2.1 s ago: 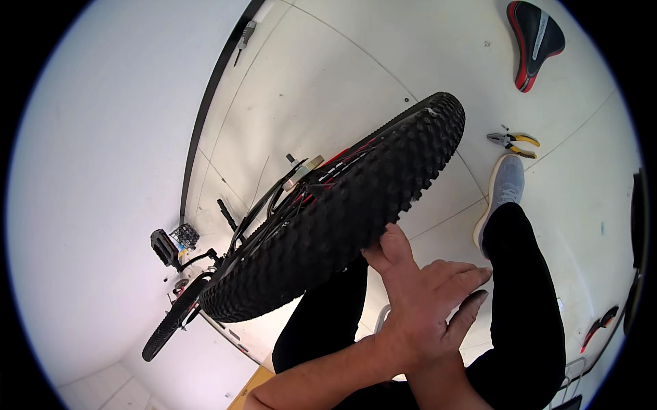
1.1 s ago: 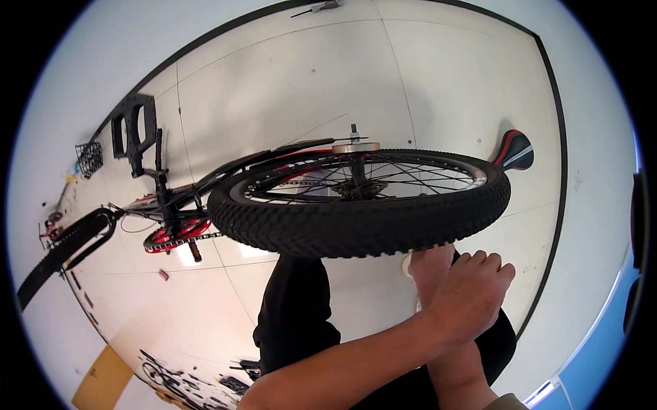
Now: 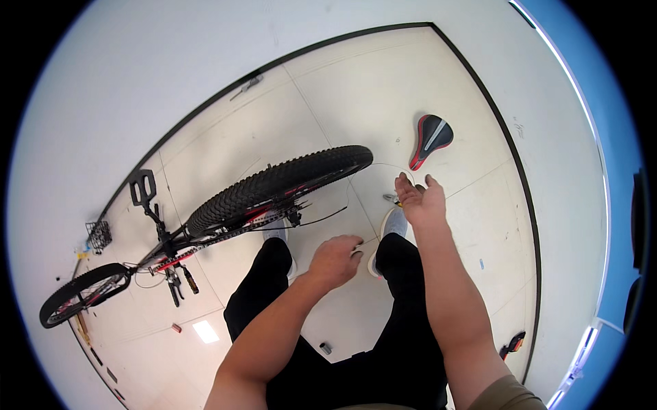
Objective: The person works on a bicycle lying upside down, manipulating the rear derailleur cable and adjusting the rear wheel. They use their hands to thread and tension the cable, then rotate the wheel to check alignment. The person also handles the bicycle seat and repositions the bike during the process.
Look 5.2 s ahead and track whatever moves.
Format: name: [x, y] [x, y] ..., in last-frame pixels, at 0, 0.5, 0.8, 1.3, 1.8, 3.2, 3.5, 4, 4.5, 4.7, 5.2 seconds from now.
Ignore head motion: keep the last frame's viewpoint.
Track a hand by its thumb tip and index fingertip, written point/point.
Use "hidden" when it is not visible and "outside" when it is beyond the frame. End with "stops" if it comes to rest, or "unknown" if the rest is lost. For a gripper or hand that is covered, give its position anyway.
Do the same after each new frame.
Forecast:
thin steel derailleur cable: [393, 168] [425, 187] hidden hidden hidden hidden hidden hidden hidden hidden hidden
left hand: [359, 252]/[359, 241] [184, 324]/[174, 308] [203, 352]/[194, 340] [267, 362]/[262, 355] [272, 359]/[267, 351] [236, 352]/[230, 343] [210, 350]/[202, 341] [215, 274]/[221, 265] [251, 231]/[256, 228] [259, 232]/[261, 226] [264, 233]/[270, 229]
right hand: [426, 177]/[415, 186] [456, 199]/[450, 196] [449, 207]/[440, 202] [416, 247]/[407, 244] [404, 269]/[396, 263] [395, 262]/[387, 251] [392, 266]/[384, 255] [374, 258]/[367, 248] [330, 276]/[323, 271] [317, 271]/[312, 267] [313, 260]/[308, 252]

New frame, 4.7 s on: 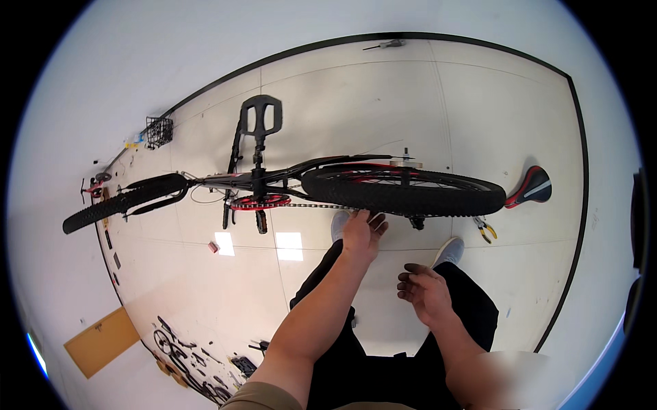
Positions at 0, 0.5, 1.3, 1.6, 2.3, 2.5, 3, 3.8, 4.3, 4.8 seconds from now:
left hand: [366, 208]/[370, 203] [375, 214]/[376, 209] [382, 302]/[384, 286] [375, 307]/[377, 289] [256, 373]/[244, 352] [253, 369]/[241, 354] [251, 360]/[233, 347] [105, 185]/[118, 196] [118, 181]/[120, 183] [91, 166]/[102, 169]
right hand: [415, 276]/[408, 268] [415, 264]/[410, 252] [427, 285]/[426, 276] [428, 285]/[426, 276] [420, 280]/[419, 270] [408, 282]/[407, 272] [396, 286]/[397, 266] [411, 196]/[409, 171] [414, 192]/[410, 173] [414, 197]/[407, 176]

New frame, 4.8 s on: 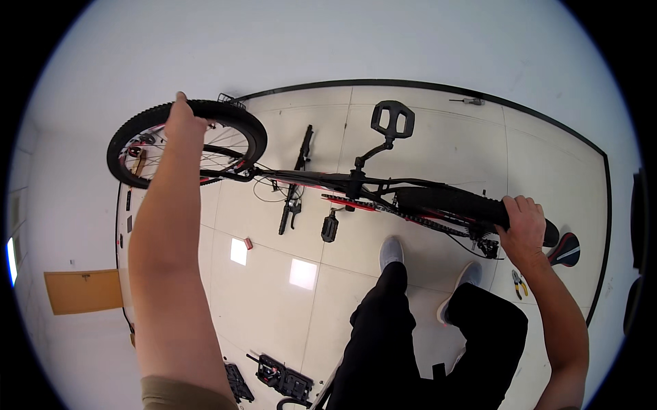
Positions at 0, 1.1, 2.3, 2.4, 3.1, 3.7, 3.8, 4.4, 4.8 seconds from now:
black and red bicycle: [351, 187] [355, 189] [341, 174] [340, 173] [343, 164] [342, 173] [342, 174] [361, 205] [360, 199]
left hand: [182, 93]/[188, 106] [180, 99]/[191, 106] [142, 113]/[162, 111] [140, 114]/[160, 111] [143, 123]/[155, 126] [153, 155]/[159, 154] [154, 159]/[161, 157] [180, 185]/[191, 195] [306, 195]/[305, 201]
right hand: [503, 226]/[506, 204] [507, 224]/[510, 201] [519, 235]/[515, 205] [520, 236]/[515, 204] [517, 250]/[514, 215] [524, 253]/[523, 220] [524, 252]/[523, 220] [519, 252]/[518, 216] [516, 250]/[516, 213]

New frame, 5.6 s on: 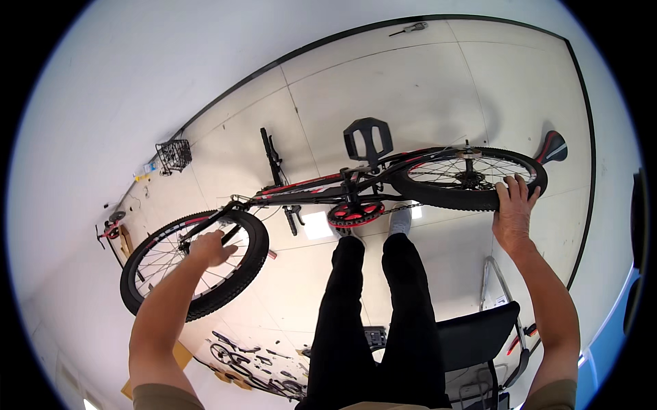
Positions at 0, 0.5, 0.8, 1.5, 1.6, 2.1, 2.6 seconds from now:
black and red bicycle: [347, 194] [345, 193] [354, 195] [356, 205] [354, 206] stops
left hand: [237, 247]/[222, 238] [269, 205]/[265, 204] [293, 181]/[295, 196] [302, 190]/[303, 198] stops
right hand: [505, 211]/[500, 186] [511, 209]/[504, 185] [447, 143]/[446, 137] [410, 166]/[416, 162] [410, 166]/[415, 162] [410, 161]/[419, 157] [406, 152]/[415, 148]

